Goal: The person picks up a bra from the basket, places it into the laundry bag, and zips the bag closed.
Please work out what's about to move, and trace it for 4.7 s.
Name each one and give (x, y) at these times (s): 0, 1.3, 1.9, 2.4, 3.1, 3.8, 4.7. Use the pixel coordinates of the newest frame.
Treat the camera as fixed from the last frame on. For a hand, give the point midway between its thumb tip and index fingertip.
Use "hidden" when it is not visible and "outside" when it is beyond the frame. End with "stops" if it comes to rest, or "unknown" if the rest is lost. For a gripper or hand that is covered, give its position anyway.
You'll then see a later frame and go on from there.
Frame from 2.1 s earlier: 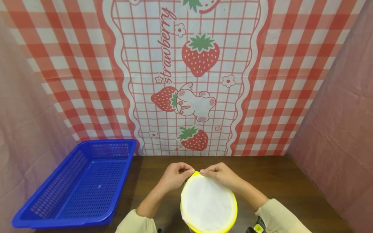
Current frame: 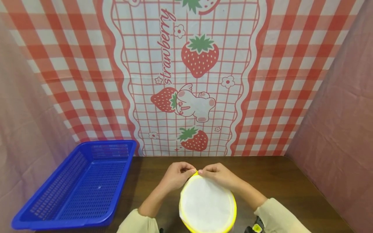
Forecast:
right hand: (202, 175) (207, 171) (210, 170) (208, 171) (210, 171) (207, 169) (210, 171)

